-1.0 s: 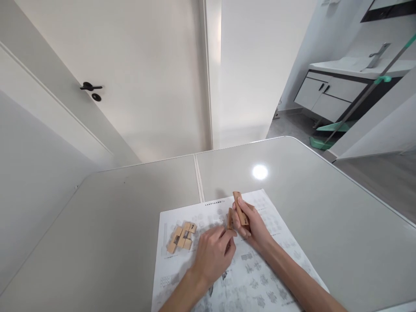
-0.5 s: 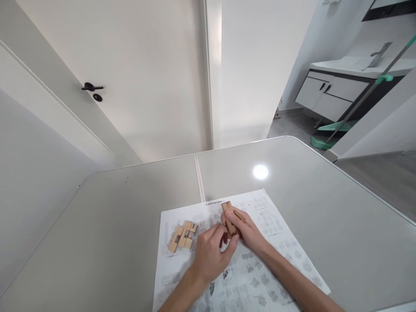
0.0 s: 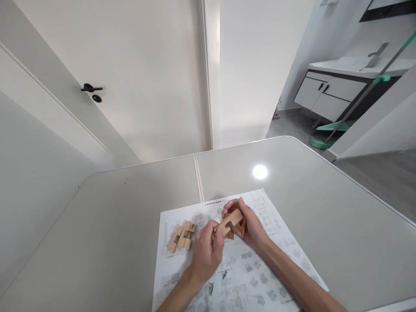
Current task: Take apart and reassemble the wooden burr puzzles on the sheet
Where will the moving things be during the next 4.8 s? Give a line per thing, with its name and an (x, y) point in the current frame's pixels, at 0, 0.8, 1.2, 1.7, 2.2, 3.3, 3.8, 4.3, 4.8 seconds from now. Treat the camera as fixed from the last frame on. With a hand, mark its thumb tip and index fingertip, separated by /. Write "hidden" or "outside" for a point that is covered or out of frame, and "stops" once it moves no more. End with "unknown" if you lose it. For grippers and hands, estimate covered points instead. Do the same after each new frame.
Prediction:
darker flat-slat wooden burr puzzle: (231, 223) (230, 228) (225, 217) (218, 211) stops
left hand: (219, 229)/(220, 240) (224, 231)/(223, 240) (212, 219)/(212, 234) (207, 215)/(209, 229) (211, 218)/(211, 232) (216, 219)/(216, 232) (216, 220)/(214, 235) (215, 219)/(215, 232) (211, 217)/(214, 235)
right hand: (240, 198)/(229, 210) (235, 200)/(226, 208) (238, 199)/(223, 198) (228, 208)/(219, 197) (229, 208)/(218, 197) (224, 213)/(214, 202) (223, 214)/(213, 203) (220, 218)/(208, 209) (219, 219)/(207, 211)

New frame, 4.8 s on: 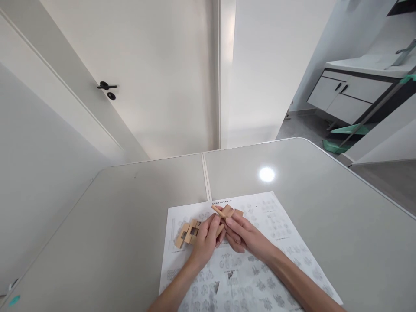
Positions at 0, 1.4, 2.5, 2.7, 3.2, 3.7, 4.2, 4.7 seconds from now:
darker flat-slat wooden burr puzzle: (226, 212) (219, 209) (215, 209) (218, 210) (224, 211) (226, 212) (222, 210) (224, 207)
darker notched wooden slat: hidden hidden (237, 203) (236, 205) (229, 213) (228, 214) (221, 211) hidden
left hand: (219, 215)/(221, 233) (213, 211)/(223, 218) (212, 210)/(221, 217) (214, 212)/(223, 219) (220, 214)/(219, 231) (221, 216)/(219, 232) (220, 216)/(224, 232) (221, 215)/(223, 227)
right hand: (228, 217)/(215, 209) (232, 219)/(234, 210) (241, 203)/(238, 214) (241, 205)/(237, 216) (235, 214)/(223, 212) (235, 213)/(227, 212) (234, 213)/(228, 213) (235, 209)/(230, 209)

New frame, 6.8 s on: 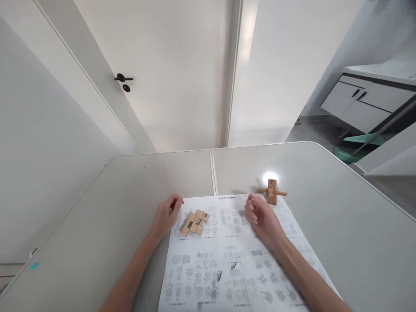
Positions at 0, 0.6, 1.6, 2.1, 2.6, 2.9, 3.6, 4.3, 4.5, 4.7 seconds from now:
pale square-bar wooden burr puzzle: (195, 223) (212, 227) (215, 224) (215, 223) (218, 229) (221, 230) (217, 227) (196, 205) (205, 208) (205, 210)
left hand: (182, 199)/(182, 207) (203, 223)/(208, 216) (215, 238)/(212, 214) (216, 236)/(211, 212) (219, 240)/(217, 218) (220, 242)/(225, 225) (221, 245)/(218, 216) (197, 209)/(195, 198) (206, 218)/(202, 202) (208, 219)/(203, 203)
right hand: (253, 196)/(252, 204) (229, 219)/(230, 221) (226, 240)/(225, 211) (226, 231)/(229, 210) (217, 244)/(222, 221) (216, 242)/(222, 227) (225, 227)/(221, 223) (219, 238)/(218, 229) (216, 239)/(217, 228) (221, 233)/(219, 231)

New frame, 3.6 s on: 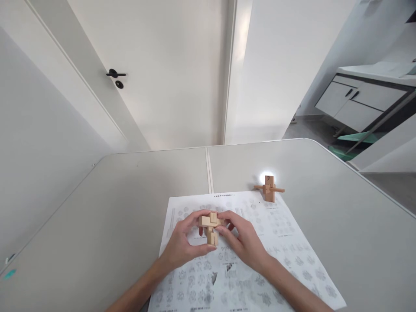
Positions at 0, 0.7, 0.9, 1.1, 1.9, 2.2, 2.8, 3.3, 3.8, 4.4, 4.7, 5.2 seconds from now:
pale square-bar wooden burr puzzle: (211, 226) (189, 203) (198, 206) (198, 208) (198, 209) (198, 209) (205, 218) (211, 223) (214, 231) (215, 234) (218, 237) (210, 224)
pale notched wooden bar: hidden (208, 224) (209, 225) (212, 222) (223, 217) (229, 209) (221, 224) (222, 231) hidden hidden hidden hidden
left hand: (215, 246)/(212, 215) (190, 208)/(188, 196) (199, 217)/(195, 201) (201, 218)/(196, 201) (201, 219)/(197, 202) (201, 219)/(196, 202) (210, 233)/(203, 207) (213, 242)/(210, 213) (216, 254)/(215, 217) (218, 259)/(216, 221) (220, 262)/(218, 224) (213, 244)/(208, 213)
right hand: (220, 227)/(215, 223) (213, 238)/(213, 229) (211, 240)/(211, 228) (216, 233)/(213, 231) (220, 220)/(220, 212) (232, 205)/(222, 214) (224, 221)/(213, 210) (224, 232)/(211, 230) (221, 228)/(217, 245) (217, 234)/(216, 248) (216, 236)/(218, 251) (222, 222)/(216, 229)

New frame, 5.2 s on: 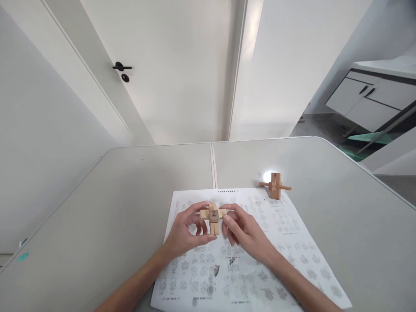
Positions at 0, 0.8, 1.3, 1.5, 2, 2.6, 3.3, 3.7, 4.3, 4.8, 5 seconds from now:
pale square-bar wooden burr puzzle: (214, 217) (219, 207) (254, 186) stops
left hand: (216, 237)/(211, 207) (212, 226)/(208, 195) (210, 218)/(211, 205) (210, 218)/(213, 213) (211, 222)/(213, 225) stops
right hand: (226, 215)/(219, 223) (229, 206)/(233, 227) (244, 194)/(240, 197) (231, 203)/(232, 212) (233, 202)/(235, 211) (233, 202)/(236, 211) (235, 199)/(235, 210) (236, 199)/(235, 209) (242, 195)/(237, 204) (256, 189)/(253, 202) (264, 188)/(261, 203)

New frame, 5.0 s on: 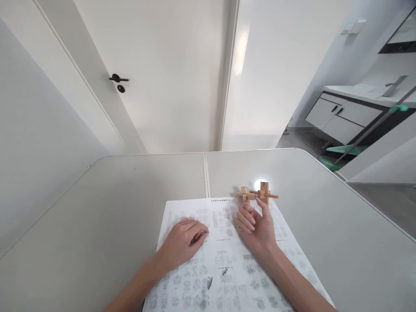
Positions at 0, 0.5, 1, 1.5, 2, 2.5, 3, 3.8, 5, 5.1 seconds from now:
darker flat-slat wooden burr puzzle: (264, 193) (264, 193) (264, 193) (265, 193) (266, 190) (216, 228) (200, 221) (207, 226) (204, 223) (205, 224)
left hand: (205, 233)/(207, 237) (205, 233)/(207, 237) (205, 233)/(206, 237) (205, 234)/(207, 238) (206, 234)/(207, 237) (191, 236)/(214, 215) (200, 235)/(203, 211) (212, 247)/(203, 211) (203, 240)/(197, 207) (200, 238)/(199, 207)
right hand: (255, 197)/(253, 212) (264, 196)/(261, 205) (264, 195)/(263, 202) (265, 191)/(262, 199) (255, 196)/(247, 204) (218, 243)/(222, 263) (214, 233)/(216, 240) (219, 226)/(217, 229) (223, 221)/(215, 220) (221, 226)/(215, 227)

